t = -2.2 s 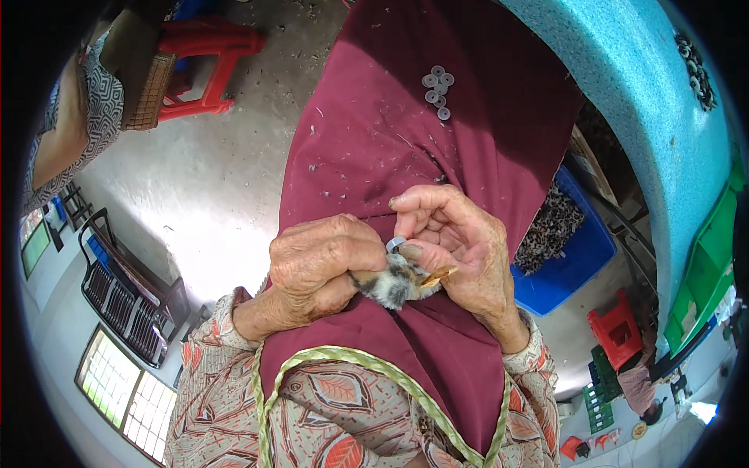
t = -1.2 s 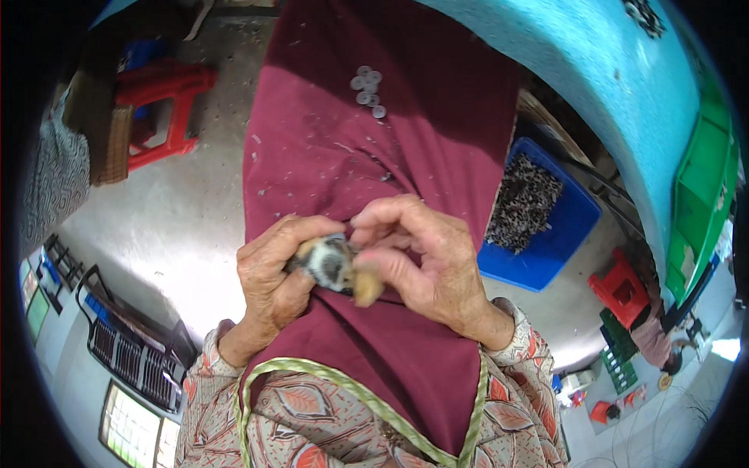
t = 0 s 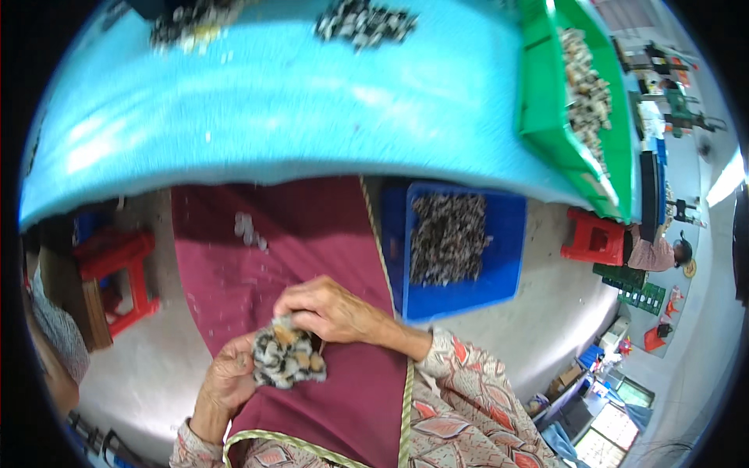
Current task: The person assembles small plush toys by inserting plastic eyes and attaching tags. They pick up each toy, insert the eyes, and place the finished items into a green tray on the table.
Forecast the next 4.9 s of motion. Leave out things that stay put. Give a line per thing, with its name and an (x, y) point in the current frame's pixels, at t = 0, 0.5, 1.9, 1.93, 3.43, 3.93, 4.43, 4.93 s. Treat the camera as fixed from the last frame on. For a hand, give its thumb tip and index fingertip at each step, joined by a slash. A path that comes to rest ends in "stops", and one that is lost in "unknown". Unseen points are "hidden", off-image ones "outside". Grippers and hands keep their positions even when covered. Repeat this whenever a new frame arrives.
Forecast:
leopard-print plush toy: hidden hidden (264, 260) (262, 265) (284, 327) stops
left hand: (248, 361)/(286, 330) (270, 317)/(276, 302) (243, 271)/(251, 247) (243, 272)/(251, 250) (260, 300)/(276, 293) (285, 332)/(286, 303) (264, 305)/(284, 305) (269, 314)/(283, 309)
right hand: (292, 321)/(284, 314) (544, 157)/(542, 146) (313, 238)/(302, 215) (307, 239)/(294, 218) (290, 289)/(290, 293) (287, 298)/(295, 293) (281, 294)/(293, 295) (288, 296)/(294, 304)

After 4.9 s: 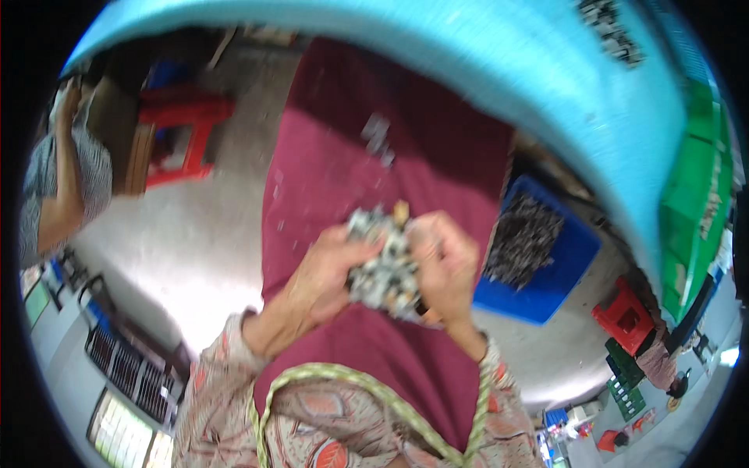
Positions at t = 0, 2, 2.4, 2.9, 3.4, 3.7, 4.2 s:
leopard-print plush toy: (385, 262) (359, 233) (359, 244) (359, 259) (349, 309) (343, 320) (359, 311)
left hand: (378, 237)/(392, 237) (353, 221)/(365, 213) (360, 249)/(364, 227) (377, 278)/(367, 252) (344, 320)/(332, 301) (348, 311)/(346, 294) (355, 318)/(357, 303)
right hand: (410, 228)/(408, 237) (382, 242)/(377, 227) (379, 244)/(377, 233) (383, 261)/(381, 252) (386, 324)/(376, 320) (374, 336)/(368, 329) (394, 160)/(396, 147)

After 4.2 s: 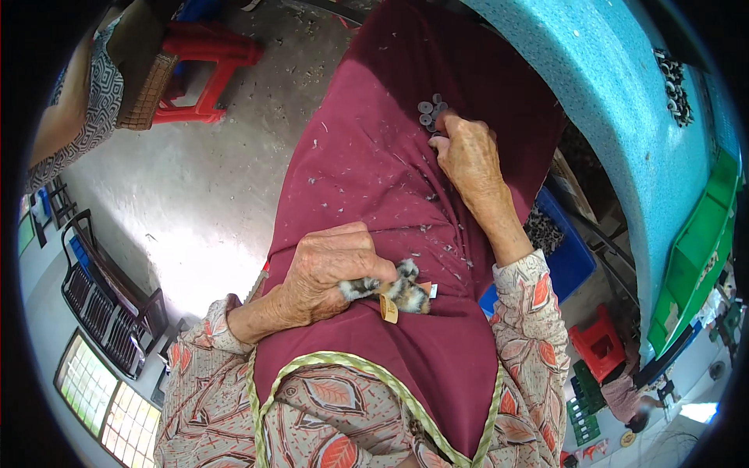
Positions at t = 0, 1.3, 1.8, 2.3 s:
leopard-print plush toy: (390, 289) (373, 298) (370, 290) (378, 283)
left hand: (384, 295)/(389, 279) (374, 305)/(384, 279) (377, 288)/(384, 257) (383, 288)/(380, 260)
right hand: (437, 140)/(442, 128) (389, 270)/(378, 258) (387, 273)/(392, 263) (388, 309)/(394, 268)

